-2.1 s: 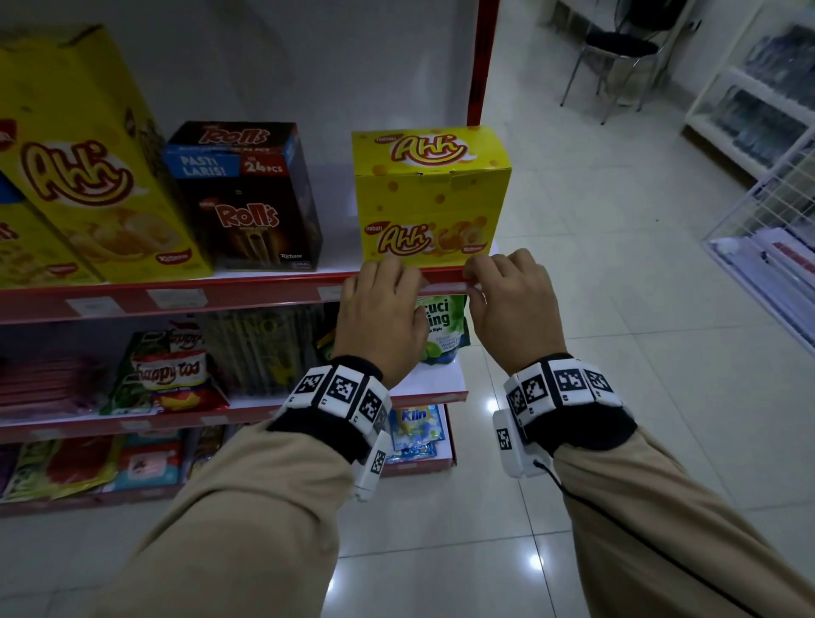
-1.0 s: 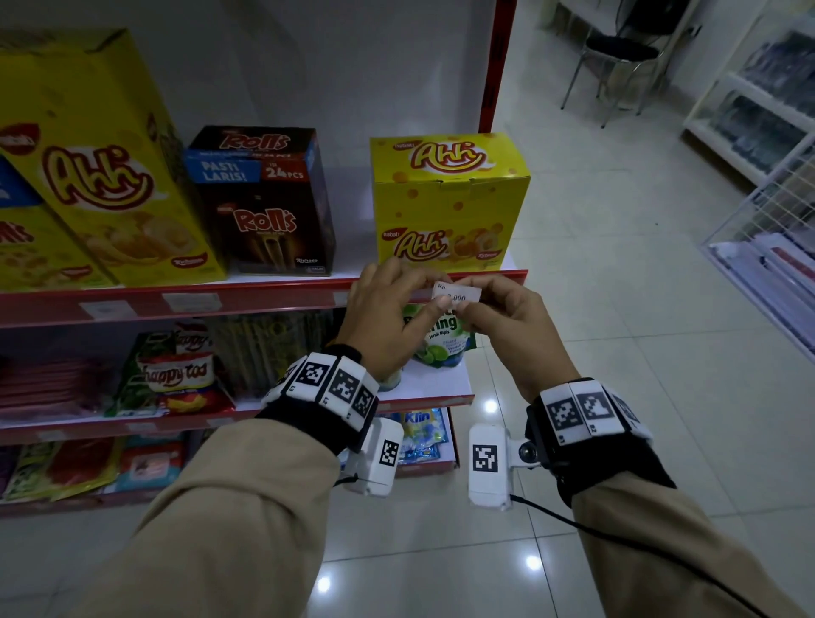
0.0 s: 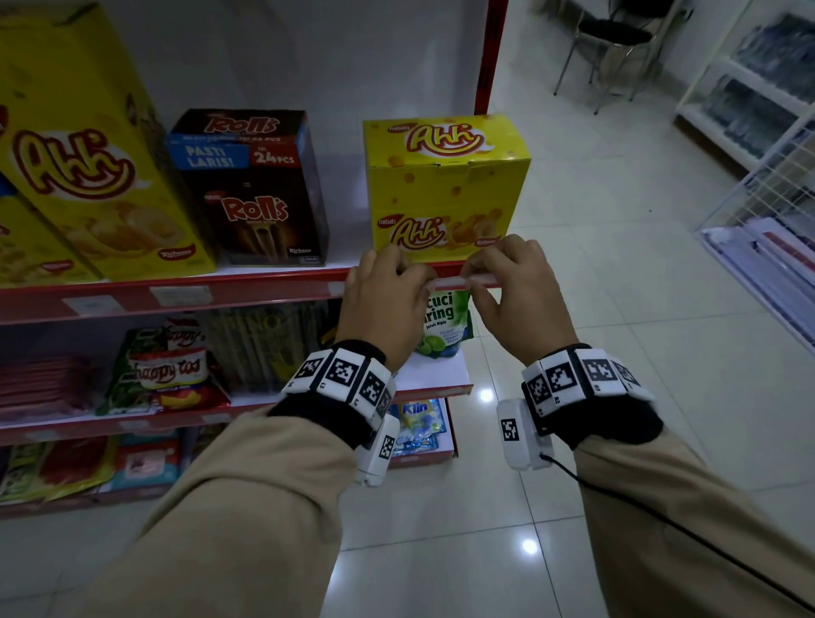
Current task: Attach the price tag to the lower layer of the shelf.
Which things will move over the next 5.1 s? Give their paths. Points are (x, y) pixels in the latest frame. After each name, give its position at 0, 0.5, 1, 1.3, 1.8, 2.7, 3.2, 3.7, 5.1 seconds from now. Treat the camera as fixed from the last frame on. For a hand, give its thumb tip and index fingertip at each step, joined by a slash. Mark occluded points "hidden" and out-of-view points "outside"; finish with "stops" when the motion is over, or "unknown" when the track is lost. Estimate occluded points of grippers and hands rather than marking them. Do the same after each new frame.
small white price tag: (336, 289) (336, 289) (336, 289) (336, 289) (336, 289) (321, 288) (306, 271) (289, 276) (256, 297)
left hand: (427, 281)/(423, 277) (407, 297)/(419, 278) (404, 304)/(420, 272) (363, 328)/(385, 279) (276, 335)/(300, 283) (275, 318)/(293, 285) (274, 278)/(282, 271) (273, 283)/(276, 280) (240, 309)/(241, 291)
right hand: (473, 282)/(468, 273) (474, 277)/(468, 275) (470, 285)/(463, 269) (436, 294)/(431, 271) (366, 306)/(359, 278) (352, 281)/(348, 279) (307, 277)/(310, 249) (291, 273)/(285, 263) (293, 293)/(303, 289)

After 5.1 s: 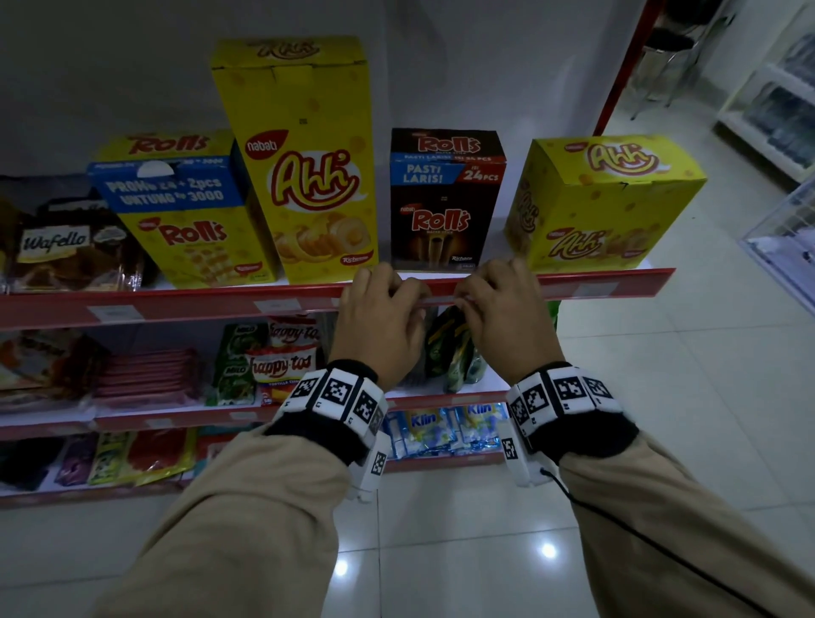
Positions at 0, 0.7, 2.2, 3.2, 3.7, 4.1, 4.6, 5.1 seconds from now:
small white price tag: (439, 301) (441, 299) (471, 295) stops
small white price tag: (350, 299) (350, 299) (350, 299) (332, 300) (334, 308) (334, 306) (333, 287) (340, 300)
left hand: (416, 311)/(413, 295) (396, 317)/(406, 298) (313, 336)/(325, 298) (316, 301)/(311, 300) (315, 307)/(310, 303) (310, 310)/(311, 302) (306, 304)/(295, 298) (309, 297)/(307, 293)
right hand: (462, 298)/(466, 294) (471, 301)/(467, 284) (361, 307)/(364, 298) (334, 285)/(334, 276) (341, 304)/(335, 292) (343, 304)/(337, 294) (350, 284)/(347, 278) (356, 297)/(354, 286)

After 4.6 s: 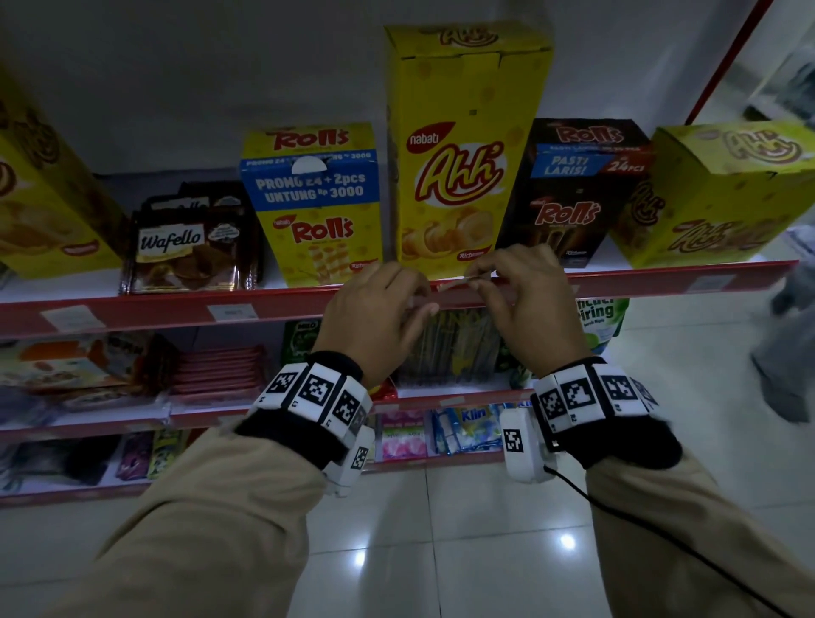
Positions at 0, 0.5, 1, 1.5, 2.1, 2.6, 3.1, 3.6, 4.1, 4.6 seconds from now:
small white price tag: (453, 284) (458, 298) (456, 300) (454, 300) stops
small white price tag: (393, 303) (393, 303) (393, 303) (393, 303) (393, 303) (393, 303) (393, 303) (393, 303) (397, 305) (373, 289)
left hand: (434, 302)/(418, 296) (432, 295)/(426, 290) (430, 299)/(417, 297) (415, 303)/(416, 299) (398, 306)/(418, 290) (368, 320)/(393, 289) (335, 337)/(361, 292) (343, 343)/(362, 297) (349, 341)/(359, 299) (331, 303)/(336, 285)
right hand: (478, 281)/(472, 275) (478, 294)/(474, 283) (476, 298)/(481, 290) (477, 299)/(480, 292) (491, 301)/(483, 286) (474, 313)/(464, 287) (410, 319)/(401, 292) (398, 315)/(400, 296) (395, 310)/(398, 298) (371, 292)/(378, 280)

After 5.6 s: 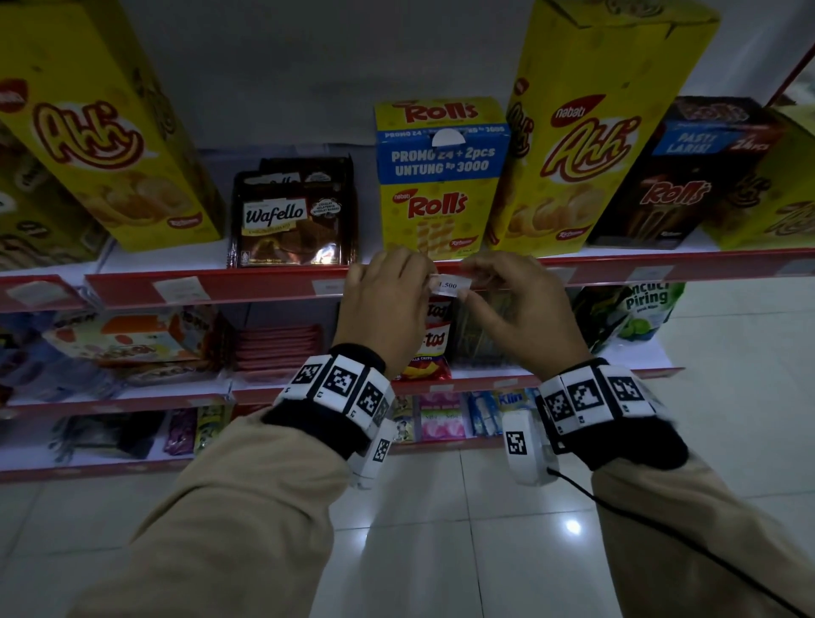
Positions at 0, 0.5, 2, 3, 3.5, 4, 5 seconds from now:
small white price tag: (329, 287) (329, 287) (329, 287) (329, 287) (329, 287) (329, 287) (321, 260)
left hand: (427, 278)/(426, 278) (403, 279)/(410, 262) (371, 312)/(396, 280) (278, 322)/(306, 280) (285, 323)/(301, 282) (283, 318)/(301, 280) (278, 299)/(290, 278)
right hand: (463, 291)/(464, 269) (462, 271)/(458, 266) (455, 290)/(454, 269) (353, 306)/(343, 271) (342, 305)/(341, 286) (336, 295)/(339, 281) (330, 256)/(326, 247)

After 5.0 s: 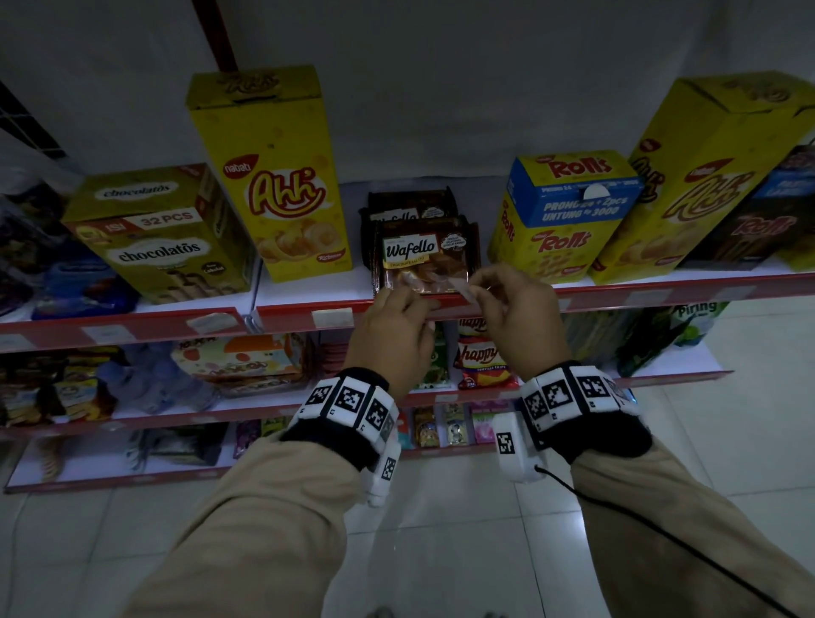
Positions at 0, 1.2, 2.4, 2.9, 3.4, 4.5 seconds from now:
small white price tag: (463, 291) (434, 301) (436, 313) stops
small white price tag: (332, 319) (332, 319) (332, 319) (332, 319) (332, 319) (320, 297)
left hand: (428, 325)/(431, 306) (415, 321)/(414, 284) (409, 331)/(412, 312) (337, 346)/(342, 311) (304, 356)/(305, 315) (292, 324)/(285, 291)
right hand: (477, 288)/(473, 280) (451, 300)/(445, 292) (469, 322)/(461, 302) (397, 340)/(382, 310) (361, 340)/(348, 311) (325, 302)/(326, 299)

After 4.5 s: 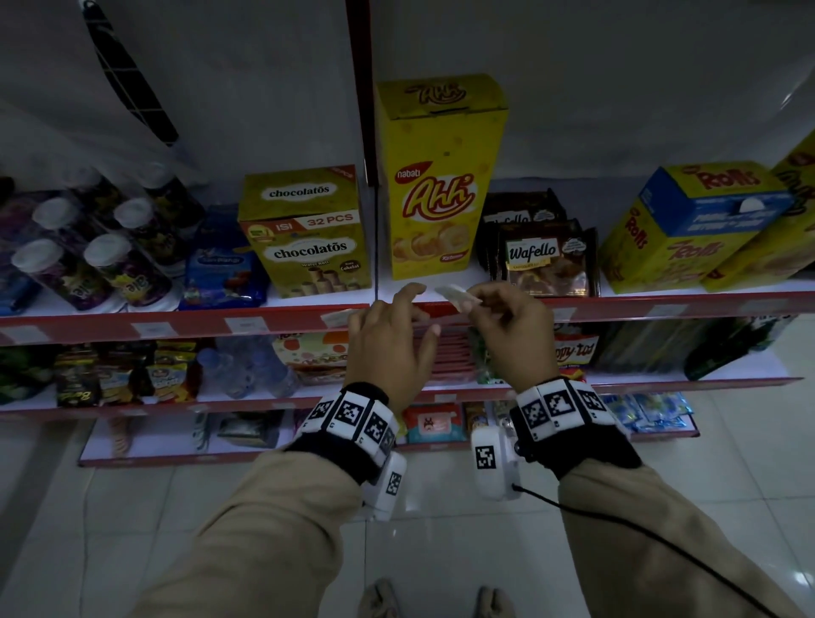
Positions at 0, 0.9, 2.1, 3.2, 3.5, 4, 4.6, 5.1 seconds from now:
small white price tag: (456, 297) (443, 317) (439, 322) (430, 319) stops
left hand: (435, 323)/(424, 290) (427, 317)/(424, 316) (420, 315)/(417, 313) (344, 343)/(350, 314) (304, 357)/(313, 312) (298, 358)/(312, 313) (298, 365)/(315, 322) (306, 333)/(312, 302)
right hand: (466, 303)/(467, 300) (452, 316)/(444, 298) (463, 322)/(460, 315) (411, 325)/(405, 313) (356, 343)/(364, 305) (354, 343)/(359, 316) (344, 347)/(349, 323) (340, 306)/(336, 304)

